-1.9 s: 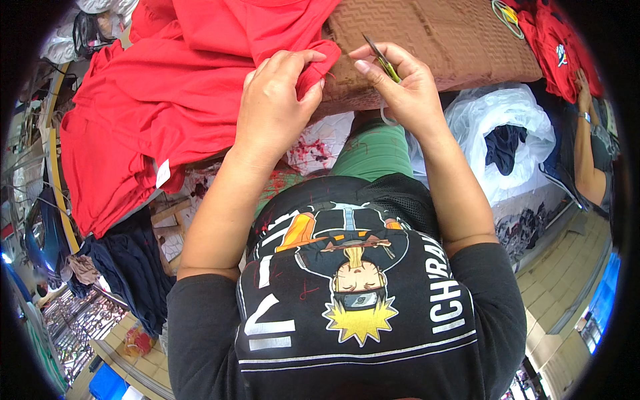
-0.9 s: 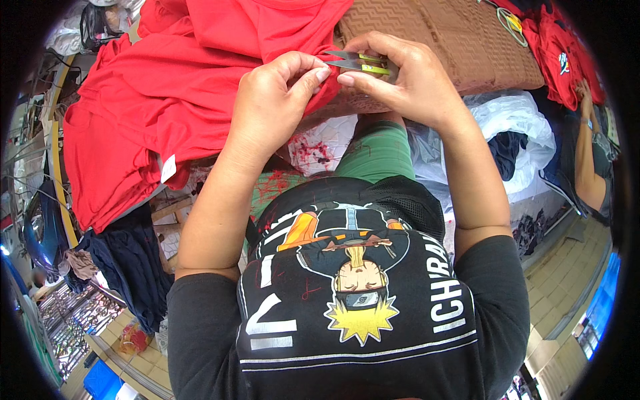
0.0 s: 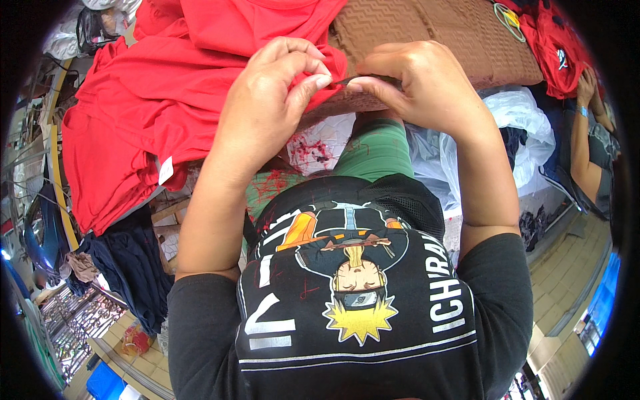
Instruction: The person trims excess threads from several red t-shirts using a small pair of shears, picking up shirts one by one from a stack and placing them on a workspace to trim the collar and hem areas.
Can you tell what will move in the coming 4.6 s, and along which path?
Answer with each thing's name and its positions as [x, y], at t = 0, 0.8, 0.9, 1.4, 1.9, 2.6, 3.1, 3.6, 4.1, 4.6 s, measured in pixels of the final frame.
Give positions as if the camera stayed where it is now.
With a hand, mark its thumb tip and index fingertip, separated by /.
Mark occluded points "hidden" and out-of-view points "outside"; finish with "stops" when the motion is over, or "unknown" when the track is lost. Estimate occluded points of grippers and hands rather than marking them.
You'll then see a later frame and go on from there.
red t-shirt: [225, 62] [230, 62] [228, 62] [229, 59] [230, 57] [229, 61] [226, 64] [243, 74] [235, 12] [271, 13]
small yellow-green thread shears: [360, 78] [352, 79] [350, 76] [401, 37] [373, 18] [347, 86] [339, 87] [407, 38] [333, 74] outside
left hand: [326, 78]/[321, 69] [317, 80]/[308, 45] [314, 79]/[306, 42] [317, 92]/[316, 75] [316, 80]/[311, 76] [308, 67]/[308, 64] [317, 71]/[316, 67] [188, 108]/[208, 120] outside [344, 77]/[342, 44]
right hand: [357, 90]/[370, 76] [323, 91]/[324, 75] [323, 90]/[322, 85] [366, 41]/[356, 45] [358, 13]/[357, 2] [340, 95]/[340, 80] [338, 94]/[340, 80] [393, 41]/[397, 27] [312, 77]/[310, 72] outside

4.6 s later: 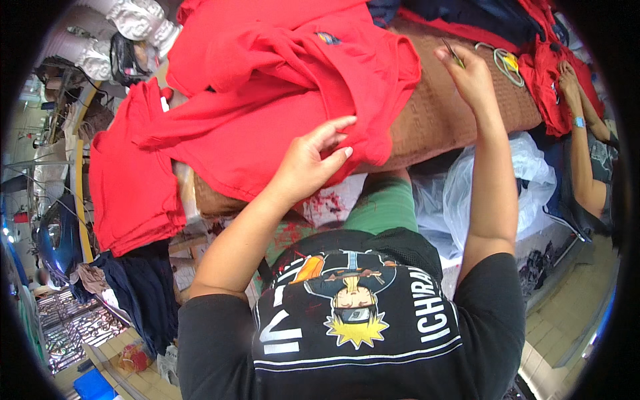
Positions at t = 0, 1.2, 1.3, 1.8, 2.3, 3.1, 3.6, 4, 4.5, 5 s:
red t-shirt: [290, 95] [309, 122] [309, 123] [330, 138] [312, 106] [315, 112] [307, 116] [306, 113] [306, 113] [281, 177]
small yellow-green thread shears: [456, 57] [476, 117] [479, 114] [401, 110] [379, 128] [379, 121] [358, 116] [348, 141] [350, 146] [380, 128]
left hand: [351, 152]/[351, 119] [290, 206]/[288, 167] [281, 200]/[280, 165] [334, 110]/[324, 85] [330, 142]/[333, 136] [336, 147]/[328, 140] [324, 147]/[320, 147] [323, 137]/[324, 135] [324, 135]/[324, 134] [132, 203]/[193, 191]
right hand: [437, 51]/[439, 50] [449, 113]/[450, 110] [454, 110]/[454, 107] [381, 108]/[374, 104] [360, 133]/[355, 125] [355, 126]/[357, 123] [349, 121]/[346, 110] [347, 148]/[343, 141] [343, 154]/[342, 142] [369, 143]/[367, 118]

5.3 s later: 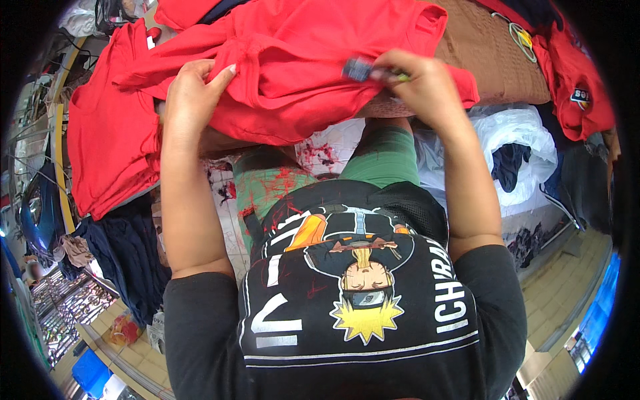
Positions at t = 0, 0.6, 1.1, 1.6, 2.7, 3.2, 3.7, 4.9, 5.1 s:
red t-shirt: [295, 68] [310, 62] [287, 39] [290, 49] [283, 58] [322, 49] [305, 57] [304, 57] [317, 58]
small yellow-green thread shears: [394, 75] [480, 25] [385, 53] [389, 58] [382, 76] [413, 71] [378, 72] [372, 85] [383, 79]
left hand: [230, 61]/[207, 55] [294, 66]/[293, 65] [346, 71]/[346, 38] [354, 77]/[352, 66] [355, 74]/[352, 70] [327, 110]/[322, 109] [354, 94]/[352, 78] [346, 79]/[343, 74] [332, 102]/[317, 95]
right hand: [380, 72]/[380, 58] [454, 21]/[448, 16] [357, 57]/[367, 67] [361, 62]/[366, 59] [376, 80]/[380, 73] [399, 77]/[402, 66] [374, 76]/[376, 69] [374, 90]/[377, 76] [384, 85]/[388, 72]

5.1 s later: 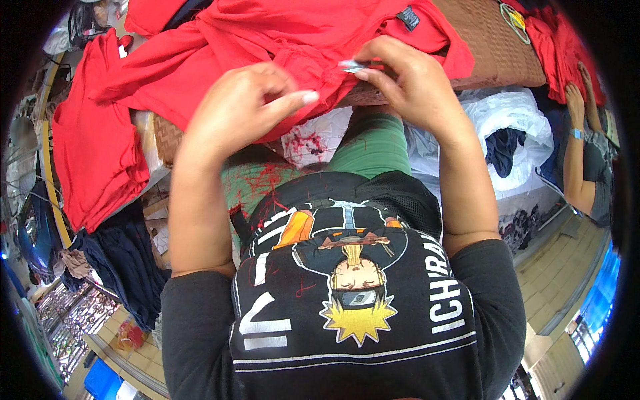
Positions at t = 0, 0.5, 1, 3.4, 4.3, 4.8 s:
red t-shirt: [285, 50] [269, 48] [264, 49] [271, 36] stops
small yellow-green thread shears: [360, 66] [349, 64] [348, 65] [376, 57] [373, 51] [346, 68]
left hand: [305, 96]/[289, 90] [323, 80]/[318, 63] [314, 61]/[311, 60] [287, 57]/[303, 56] [310, 67]/[307, 62] [319, 65]/[315, 64]
right hand: [361, 73]/[365, 58] [348, 69]/[352, 61] [350, 70]/[353, 61] [339, 61]/[325, 37] [356, 62]/[364, 38] [350, 78]/[364, 66]

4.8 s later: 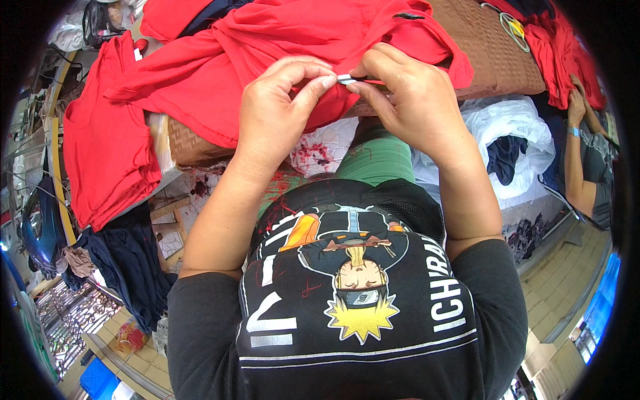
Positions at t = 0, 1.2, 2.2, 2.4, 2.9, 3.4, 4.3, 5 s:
red t-shirt: [285, 48] [297, 45] [298, 34] [306, 44] [299, 32] [279, 33] [276, 37] [280, 65]
small yellow-green thread shears: [356, 79] [411, 72] [394, 50] [390, 51] [389, 65] [374, 79] [358, 91] [429, 54]
left hand: [331, 75]/[328, 74] [343, 87]/[329, 68] [332, 86]/[312, 46] [324, 70]/[304, 17] [347, 76]/[338, 73] [345, 61]/[336, 67] [348, 63]/[340, 66] [334, 126]/[344, 107]
right hand: [359, 88]/[372, 78] [384, 73]/[404, 91] [348, 59]/[346, 59] [351, 58]/[349, 61] [366, 65]/[370, 56] [374, 87]/[378, 74] [364, 92]/[369, 82] [387, 69]/[386, 28]

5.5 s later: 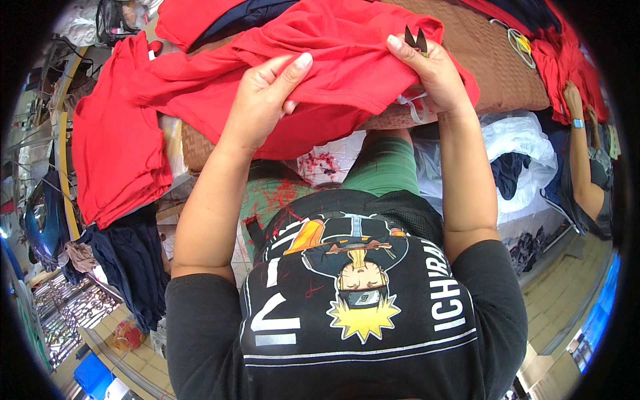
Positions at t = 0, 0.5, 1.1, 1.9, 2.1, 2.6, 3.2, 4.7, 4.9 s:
red t-shirt: [320, 75] [313, 75] [310, 79] [313, 78] [315, 78] [315, 82] [293, 81] [314, 0] [318, 45]
small yellow-green thread shears: [417, 45] [403, 57] [367, 97] [400, 103] [375, 88] [452, 125] [459, 70] hidden hidden
left hand: [303, 58]/[313, 63] [280, 58]/[303, 55] [251, 41]/[266, 46] [251, 40]/[263, 42] [255, 43]/[265, 48] [257, 56]/[271, 58] [389, 167]/[395, 136] outside outside
right hand: [386, 45]/[383, 59] [373, 65]/[370, 54] [346, 111]/[368, 96] [364, 102]/[362, 94] [355, 89]/[353, 76] [444, 154]/[394, 120] [423, 61]/[408, 50] unknown

